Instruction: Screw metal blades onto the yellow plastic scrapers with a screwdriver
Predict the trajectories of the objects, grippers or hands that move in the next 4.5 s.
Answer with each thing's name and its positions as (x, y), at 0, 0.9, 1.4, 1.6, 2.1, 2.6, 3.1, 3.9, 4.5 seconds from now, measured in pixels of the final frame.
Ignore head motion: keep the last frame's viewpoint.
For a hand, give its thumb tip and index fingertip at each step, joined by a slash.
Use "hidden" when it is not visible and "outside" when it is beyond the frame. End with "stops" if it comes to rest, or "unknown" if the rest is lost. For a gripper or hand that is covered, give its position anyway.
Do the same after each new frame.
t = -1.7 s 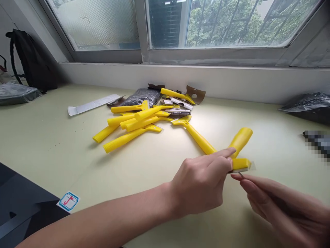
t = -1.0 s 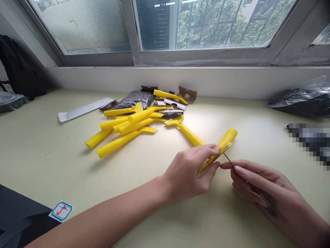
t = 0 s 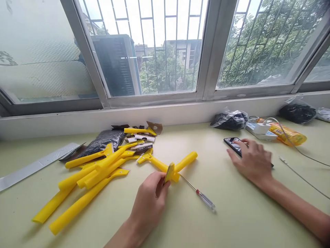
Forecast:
yellow plastic scraper: (180, 166) (172, 164) (180, 148) stops
black smartphone: (245, 151) (201, 161) (179, 191) (178, 189) (178, 191) (179, 190) (185, 186) (208, 158) (206, 161)
left hand: (169, 182)/(170, 184) (165, 174)/(157, 159) (163, 188)/(168, 186) (173, 183)/(170, 178) (169, 177)/(165, 169) (169, 179)/(165, 169) (170, 178)/(170, 164) (170, 175)/(173, 175) (171, 177)/(173, 177)
right hand: (231, 149)/(235, 144) (197, 168)/(205, 153) unknown

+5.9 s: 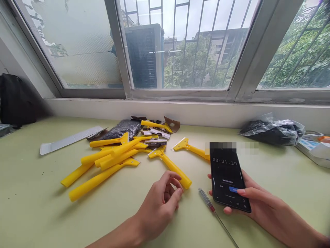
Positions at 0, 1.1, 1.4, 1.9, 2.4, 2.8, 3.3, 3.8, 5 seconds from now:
black smartphone: (228, 176) (233, 187) (242, 194) (242, 195) (228, 187) stops
right hand: (236, 183)/(223, 164) (238, 176)/(217, 174) (233, 173)/(221, 178) (235, 173)/(220, 178) (235, 182)/(216, 174) (235, 177)/(217, 174) (234, 177)/(220, 177) (235, 180)/(220, 178) (234, 186)/(215, 175)

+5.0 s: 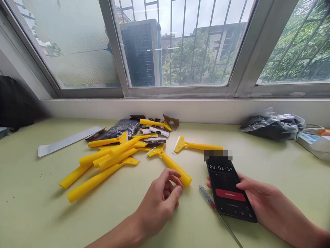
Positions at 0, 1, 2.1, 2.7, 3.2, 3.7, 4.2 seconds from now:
yellow plastic scraper: (171, 163) (171, 163) (171, 163) (171, 163) (171, 163) (173, 159) (178, 161)
black smartphone: (229, 186) (230, 187) (237, 188) (275, 179) stops
left hand: (183, 186)/(183, 182) (182, 186)/(183, 182) (182, 187)/(182, 181) (182, 186)/(182, 181) (181, 186)/(182, 180) (186, 192)/(188, 170) (160, 165)/(158, 153)
right hand: (234, 182)/(215, 172) (232, 183)/(214, 173) (232, 175)/(222, 173) (270, 159)/(274, 162) (241, 183)/(240, 184) (215, 195)/(208, 183) (194, 169)/(193, 164)

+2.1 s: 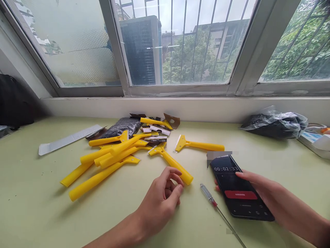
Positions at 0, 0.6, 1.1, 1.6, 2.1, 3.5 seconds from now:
yellow plastic scraper: (172, 162) (172, 162) (172, 162) (174, 157) (179, 160) (188, 165)
black smartphone: (239, 187) (276, 178) stops
left hand: (183, 185)/(183, 180) (183, 185)/(183, 179) (183, 185)/(183, 178) (187, 191)/(189, 168) (161, 163)/(159, 152) (166, 158)/(162, 162)
right hand: (233, 174)/(224, 171) (272, 158)/(275, 161) (243, 181)/(241, 182) (216, 194)/(209, 181) (195, 168)/(194, 162) (197, 172)/(198, 171)

